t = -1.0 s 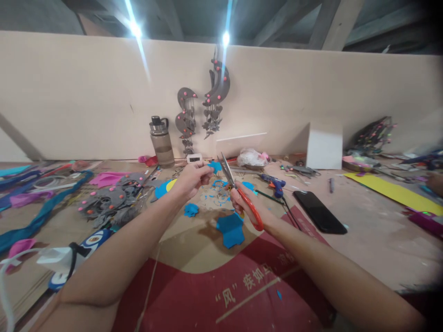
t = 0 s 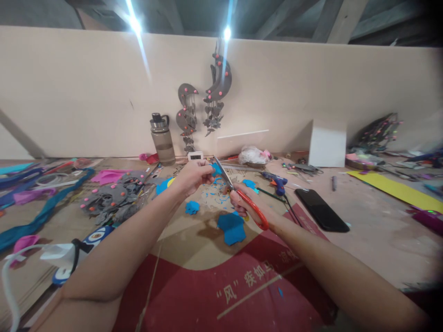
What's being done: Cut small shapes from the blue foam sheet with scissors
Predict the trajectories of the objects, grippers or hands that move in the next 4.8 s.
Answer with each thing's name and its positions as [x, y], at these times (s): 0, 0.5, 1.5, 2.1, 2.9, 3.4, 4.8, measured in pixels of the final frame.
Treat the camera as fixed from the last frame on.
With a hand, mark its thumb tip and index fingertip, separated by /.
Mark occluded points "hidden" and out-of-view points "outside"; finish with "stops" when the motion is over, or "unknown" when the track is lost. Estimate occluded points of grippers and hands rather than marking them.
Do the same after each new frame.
scissors with red and yellow handles: [236, 190] [236, 190] [239, 189] [238, 186] [237, 189] [238, 187] [254, 180]
small blue foam star cutout: [217, 169] [217, 169] [221, 169] [218, 167] [215, 172] [216, 170] [236, 181]
left hand: [217, 172]/[214, 172] [217, 172]/[214, 172] [222, 171]/[217, 173] [220, 169]/[214, 169] [217, 175]/[211, 174] [219, 173]/[211, 172] [227, 187]/[235, 184]
right hand: [227, 195]/[228, 196] [226, 198]/[229, 197] [227, 193]/[232, 195] [230, 187]/[235, 193] [227, 193]/[233, 196] [230, 190]/[231, 195] [238, 183]/[241, 180]

